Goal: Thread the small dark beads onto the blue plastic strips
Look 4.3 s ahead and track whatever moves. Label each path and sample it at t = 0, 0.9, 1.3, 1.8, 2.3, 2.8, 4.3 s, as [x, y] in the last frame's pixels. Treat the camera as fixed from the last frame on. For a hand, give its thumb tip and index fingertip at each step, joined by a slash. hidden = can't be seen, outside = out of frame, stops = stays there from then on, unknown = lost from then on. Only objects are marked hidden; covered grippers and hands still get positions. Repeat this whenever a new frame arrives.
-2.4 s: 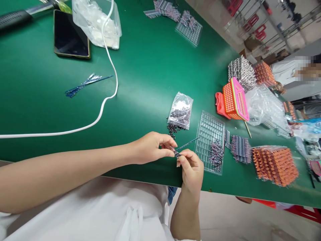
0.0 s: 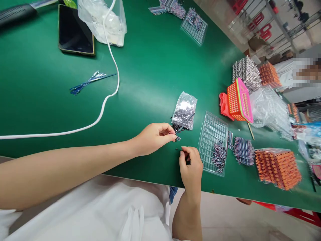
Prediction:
long blue plastic strip: [182, 129] [186, 130] [191, 137] [192, 144] [191, 141] [192, 146] [192, 145]
short blue strip piece: [178, 139] [179, 144] [183, 155] [183, 159] [183, 157] [184, 161] [184, 162]
left hand: [178, 137]/[174, 139] [179, 140]/[176, 143] [183, 153]/[179, 152] [183, 156]/[179, 156] [183, 156]/[179, 154] [182, 158]/[178, 157] [184, 159]/[178, 157]
right hand: [184, 152]/[181, 149] [182, 152]/[180, 153] [185, 156]/[186, 154] [186, 157]/[188, 157] [186, 158]/[186, 156] [187, 158]/[188, 158] [187, 159]/[190, 157]

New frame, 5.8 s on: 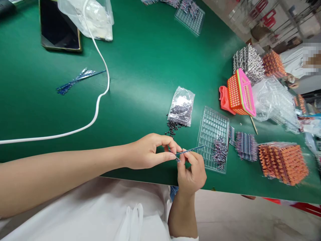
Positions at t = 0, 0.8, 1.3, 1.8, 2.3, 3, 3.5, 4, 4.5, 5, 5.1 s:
long blue plastic strip: [190, 150] [191, 158] [190, 157] [190, 157] [190, 153] [188, 139] [188, 142] [189, 143] [188, 142] [187, 141] [186, 141]
short blue strip piece: [178, 159] [179, 162] [178, 162] [179, 163] [179, 161] [180, 153] [181, 154] [181, 155] [180, 155] [177, 155] [177, 156]
left hand: [176, 157]/[173, 158] [175, 160]/[174, 162] [176, 160]/[174, 163] [176, 160]/[175, 163] [176, 158]/[175, 161] [178, 151]/[176, 152] [179, 152]/[176, 154] stops

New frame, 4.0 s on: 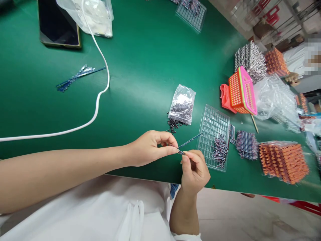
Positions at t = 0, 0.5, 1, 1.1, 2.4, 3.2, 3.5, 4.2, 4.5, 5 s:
short blue strip piece: [182, 153] [181, 153] [178, 153] [177, 154] [175, 158] [175, 159] [174, 159] [177, 154] [177, 151] [175, 154]
left hand: [178, 149]/[176, 152] [178, 152]/[177, 151] [178, 151]/[174, 153] [177, 151]/[173, 153] [175, 155]/[172, 158] [175, 156]/[170, 160] [175, 156]/[170, 160] [177, 151]/[172, 153] [176, 150]/[175, 152] [176, 151]/[169, 155]
right hand: [185, 156]/[184, 154] [183, 156]/[183, 155] [180, 156]/[179, 155] [180, 156]/[179, 155] [176, 158]/[176, 157] [175, 159]/[175, 158] [175, 159]/[175, 157] [178, 154]/[178, 153] [179, 153]/[178, 152] [178, 157]/[177, 156]

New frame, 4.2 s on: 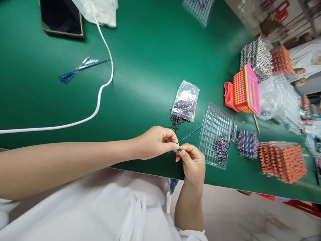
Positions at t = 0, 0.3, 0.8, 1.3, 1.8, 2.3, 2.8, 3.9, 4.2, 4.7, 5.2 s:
long blue plastic strip: [190, 135] [192, 138] [189, 141] [185, 129] [183, 113] [183, 114] [184, 115] [186, 117] stops
short blue strip piece: [179, 151] [180, 148] [177, 150] [208, 150] [216, 143] hidden hidden hidden hidden hidden hidden
short blue strip piece: hidden hidden hidden [179, 142] [178, 131] [178, 131] [178, 131] stops
left hand: [180, 148]/[175, 149] [179, 147]/[177, 149] [179, 148]/[172, 151] [181, 140]/[173, 142] [179, 130]/[174, 131] stops
right hand: [181, 151]/[180, 150] [181, 150]/[180, 149] [180, 153]/[179, 153] [210, 154]/[206, 152] [215, 148]/[214, 142] [180, 142]/[175, 134] [177, 140]/[174, 140] [184, 141]/[180, 142] [183, 141]/[180, 141] [179, 141]/[177, 139] [181, 143]/[178, 139]

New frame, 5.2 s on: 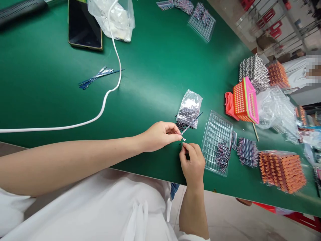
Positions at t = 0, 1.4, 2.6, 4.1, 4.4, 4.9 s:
long blue plastic strip: [191, 124] [196, 133] [200, 152] [198, 136] [198, 138] [199, 139]
short blue strip piece: [184, 139] [187, 149] [188, 159] [189, 152] stops
left hand: [184, 137]/[181, 139] [189, 148]/[182, 147] [185, 156]/[186, 159] [189, 150]/[184, 150] stops
right hand: [185, 148]/[182, 144] [187, 151]/[187, 149] [190, 154]/[191, 155] stops

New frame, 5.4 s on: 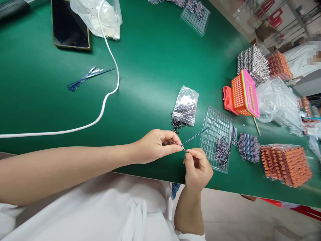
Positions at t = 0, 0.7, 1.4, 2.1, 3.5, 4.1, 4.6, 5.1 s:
long blue plastic strip: [195, 137] [195, 137] [193, 134] [194, 137] [189, 134] [189, 136] [187, 141] [188, 141]
short blue strip piece: [185, 150] [185, 151] [184, 151] [184, 152] [182, 154] [181, 154] [178, 158] [177, 158]
left hand: [183, 148]/[181, 150] [182, 148]/[180, 150] [183, 152]/[179, 150] [183, 151]/[181, 149] [182, 153]/[176, 155] [180, 153]/[174, 156] [179, 157]/[172, 159] [178, 156]/[171, 158]
right hand: [188, 154]/[186, 154] [188, 154]/[186, 154] [187, 154]/[186, 154] [186, 155]/[185, 154] [184, 155]/[183, 155] [183, 156]/[183, 156] [179, 158]/[178, 157] [178, 157]/[178, 156]

